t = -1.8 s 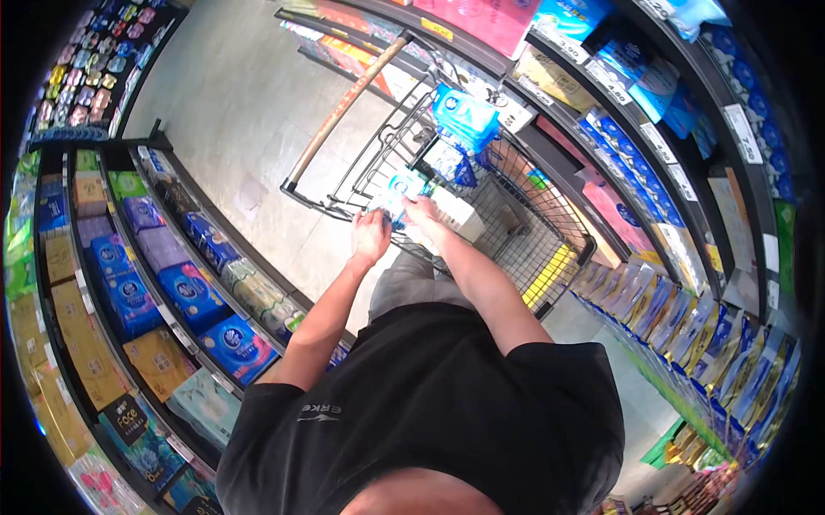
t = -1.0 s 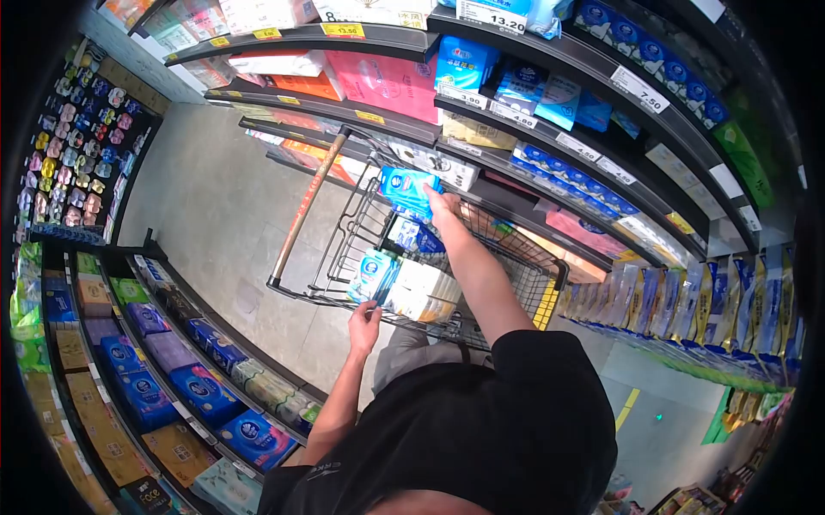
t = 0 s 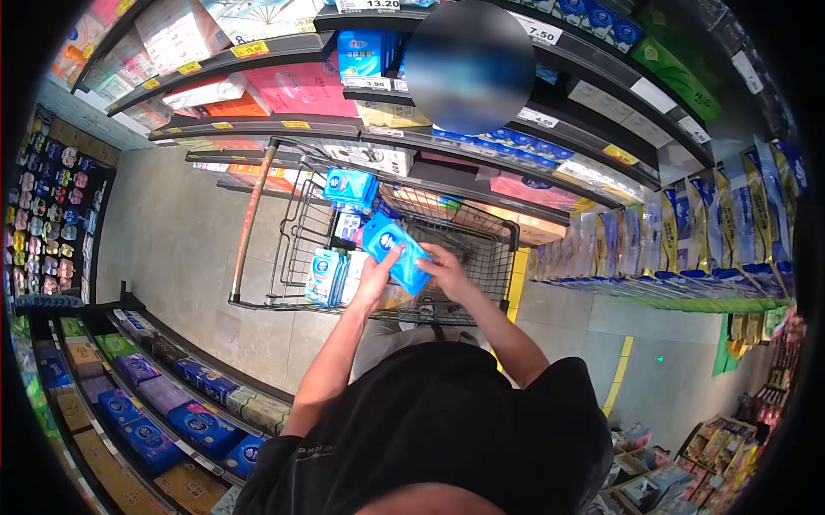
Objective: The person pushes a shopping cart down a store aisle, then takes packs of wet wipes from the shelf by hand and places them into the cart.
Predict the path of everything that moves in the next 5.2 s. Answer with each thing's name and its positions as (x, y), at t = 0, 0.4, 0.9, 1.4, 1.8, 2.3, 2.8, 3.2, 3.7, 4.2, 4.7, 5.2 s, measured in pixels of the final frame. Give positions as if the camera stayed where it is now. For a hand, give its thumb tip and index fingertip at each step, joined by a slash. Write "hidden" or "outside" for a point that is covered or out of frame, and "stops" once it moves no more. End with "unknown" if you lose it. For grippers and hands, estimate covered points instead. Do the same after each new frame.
blue wet wipes pack: (397, 254) (528, 107) (517, 69) (507, 67) (481, 70) (481, 70) (481, 70) (481, 70) hidden hidden hidden hidden
blue wet wipes pack: (349, 187) (349, 187) (349, 187) (349, 187) (349, 187) (341, 186) (344, 194) (387, 261) (481, 146) (507, 72) (508, 77) (503, 79)
left hand: (396, 249)/(401, 246) (399, 285)/(407, 278) (392, 315)/(399, 307) (397, 323)/(404, 315) (388, 305)/(397, 298) (370, 277)/(380, 274) (362, 270)/(371, 266) (379, 266)/(387, 270) (384, 272)/(398, 271) (386, 294)/(395, 291) (383, 279)/(392, 279) (359, 192)/(364, 201)
right hand: (422, 258)/(419, 253) (536, 118)/(541, 110) (506, 74)/(523, 65) (503, 75)/(522, 65) (474, 64)/(496, 51) (351, 200)/(349, 176) (350, 217)/(358, 190) (395, 284)/(399, 255) (486, 157)/(484, 148) (511, 84)/(518, 78) (507, 80)/(522, 77) (508, 68)/(525, 69)

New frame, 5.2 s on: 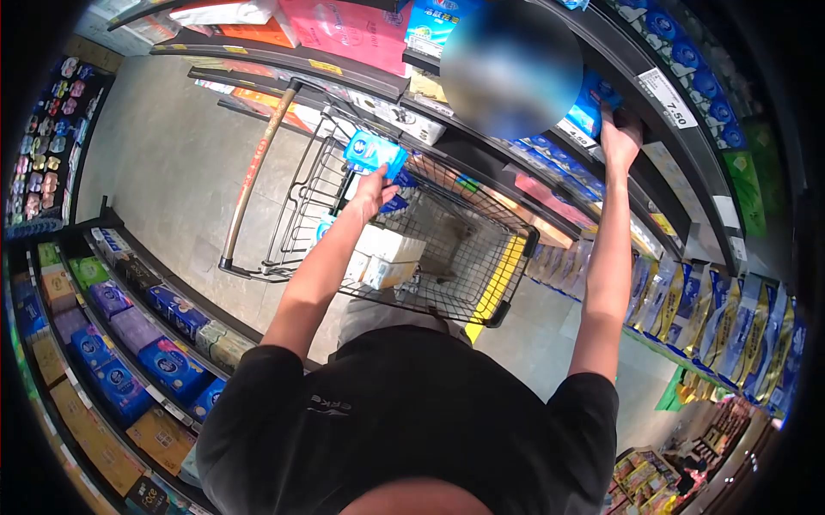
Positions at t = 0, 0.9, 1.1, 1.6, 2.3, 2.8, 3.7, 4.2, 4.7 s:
blue wet wipes pack: (375, 153) (458, 218) (485, 258) (614, 126) (594, 98) (594, 101) (592, 96) (608, 123) (608, 123)
blue wet wipes pack: hidden (378, 158) (378, 158) (378, 158) (378, 158) (378, 158) (378, 158) (434, 224) (570, 212)
left hand: (386, 166)/(389, 176) (444, 238)/(437, 245) (460, 280)/(450, 284) (426, 311)/(421, 308) (416, 309)/(416, 299) (409, 286)/(411, 281) (389, 173)/(391, 175) (421, 251)/(424, 251) (449, 332)/(447, 335)
right hand: (606, 102)/(619, 108) (493, 203)/(507, 172) (478, 260)/(478, 229) (621, 115)/(623, 107) (585, 88)/(618, 81) (578, 110)/(621, 97) (580, 108)/(619, 98) (525, 195)/(549, 169) (584, 207)/(586, 193)

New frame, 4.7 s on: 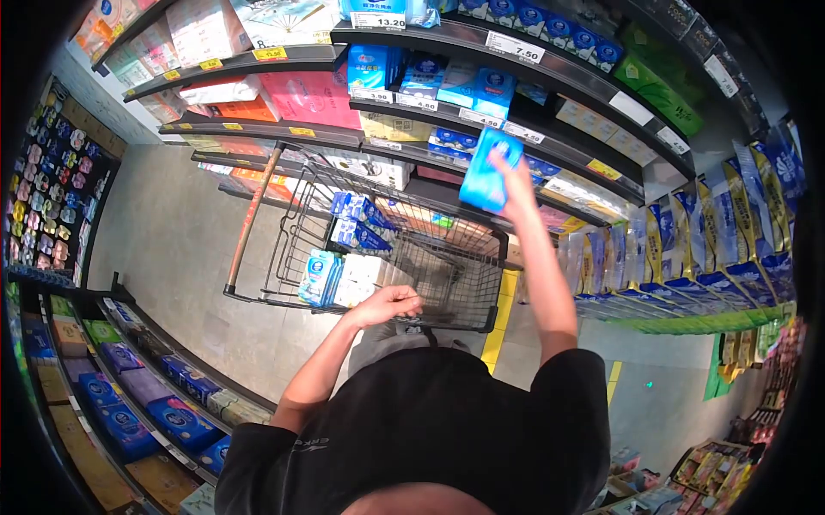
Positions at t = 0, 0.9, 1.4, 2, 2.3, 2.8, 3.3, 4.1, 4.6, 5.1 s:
blue wet wipes pack: (491, 170) (491, 89) stops
white and light blue wet wipes pack: (317, 277) (317, 277) (317, 277) (317, 277) (317, 277) (324, 270) (318, 272) (492, 198) (535, 104) (533, 95)
left hand: (418, 301)/(419, 309) (393, 293)/(401, 290) (398, 299)/(407, 297) (385, 310)/(395, 306) (346, 293)/(349, 289) (316, 277)/(306, 270) (326, 279)/(295, 259) (386, 285)/(390, 279) (354, 305)/(358, 300) (335, 307)/(340, 304)
right hand: (492, 154)/(495, 148) (482, 79)/(493, 74) (491, 96)/(518, 85) (486, 95)/(515, 92) (490, 86)/(514, 79) (332, 249)/(338, 243) (329, 254)/(331, 254) (490, 201)/(488, 195) (543, 94)/(550, 104) (525, 98)/(546, 88)

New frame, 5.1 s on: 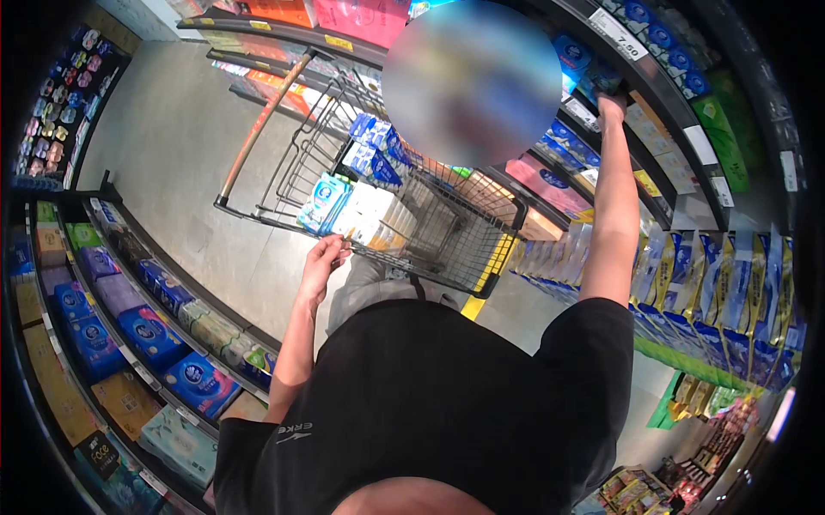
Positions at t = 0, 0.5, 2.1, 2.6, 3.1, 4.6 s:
left hand: (338, 242)/(343, 238) (329, 208)/(319, 197) (331, 216)/(315, 186) stops

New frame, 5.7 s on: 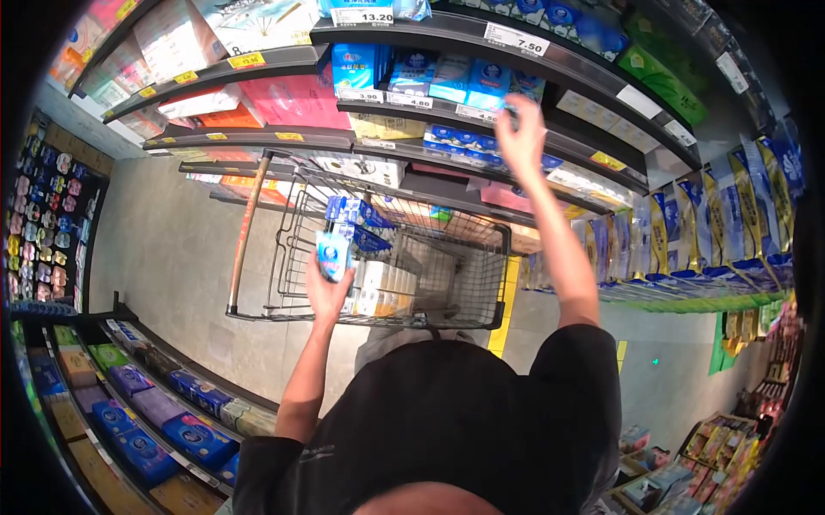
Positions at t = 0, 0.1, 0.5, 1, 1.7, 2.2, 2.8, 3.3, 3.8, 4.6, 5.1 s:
white and light blue wet wipes pack: (333, 254) (353, 241) (503, 166) (525, 100) (524, 96) (528, 95) (531, 90) (533, 87) (517, 92) hidden hidden
white and light blue wet wipes pack: hidden (325, 288) (325, 288) (325, 288) (325, 288) (325, 288) (325, 288) (329, 275) (323, 269) (534, 99) (524, 92)
left hand: (351, 273)/(316, 253) (373, 262)/(333, 237) (433, 278)/(403, 232) (389, 303)/(378, 286) (386, 302)/(377, 288) (382, 296)/(373, 283) (362, 293)/(354, 285) (334, 300)/(315, 281) (338, 292)/(310, 272) (370, 322)/(358, 305) (350, 308)/(342, 299)
right hand: (499, 119)/(505, 104) (446, 189)/(447, 168) (503, 166)/(498, 160) (530, 91)/(542, 90) (520, 96)/(540, 78) (526, 89)/(541, 71) (521, 83)/(550, 71) (525, 99)/(546, 93) (471, 159)/(477, 147) (538, 92)/(546, 89) (525, 100)/(540, 90)

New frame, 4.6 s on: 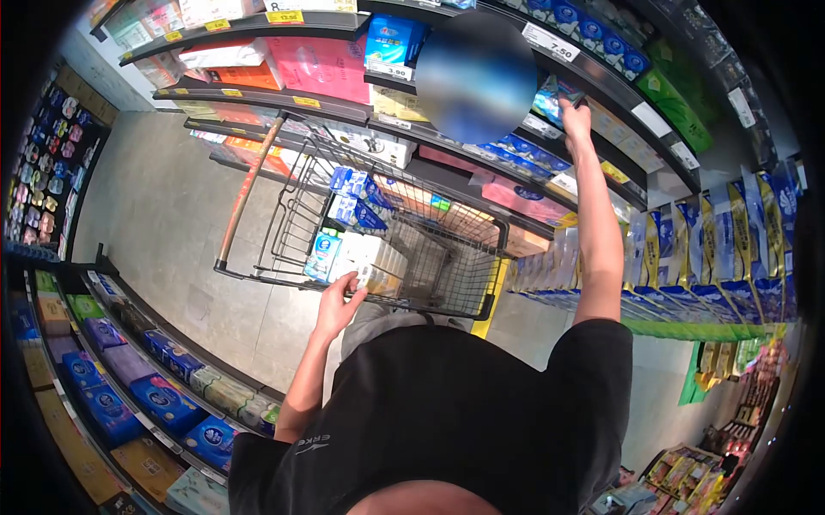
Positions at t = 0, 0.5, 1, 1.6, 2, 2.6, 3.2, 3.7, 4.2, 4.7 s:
white and light blue wet wipes pack: (554, 102) (545, 94) (544, 88) (540, 88) hidden hidden hidden hidden hidden hidden
white and light blue wet wipes pack: (324, 254) (324, 254) (326, 245) (323, 240) (409, 252) (561, 118) (548, 98) stops
left hand: (365, 291)/(355, 273) (346, 275)/(338, 266) (328, 260)/(313, 249) (329, 260)/(309, 244) (406, 284)/(389, 249) (487, 373)/(516, 362) (363, 444)/outside (332, 392)/(462, 436) (396, 309)/(407, 295) (371, 306)/(380, 304)
right hand: (559, 96)/(566, 95) (545, 102)/(560, 95) (541, 100)/(558, 97) (531, 106)/(553, 99) (400, 263)/(396, 254) (564, 119)/(564, 121) (556, 91)/(558, 96) (553, 86)/(560, 81) (542, 103)/(553, 104) (543, 112)/(559, 108)

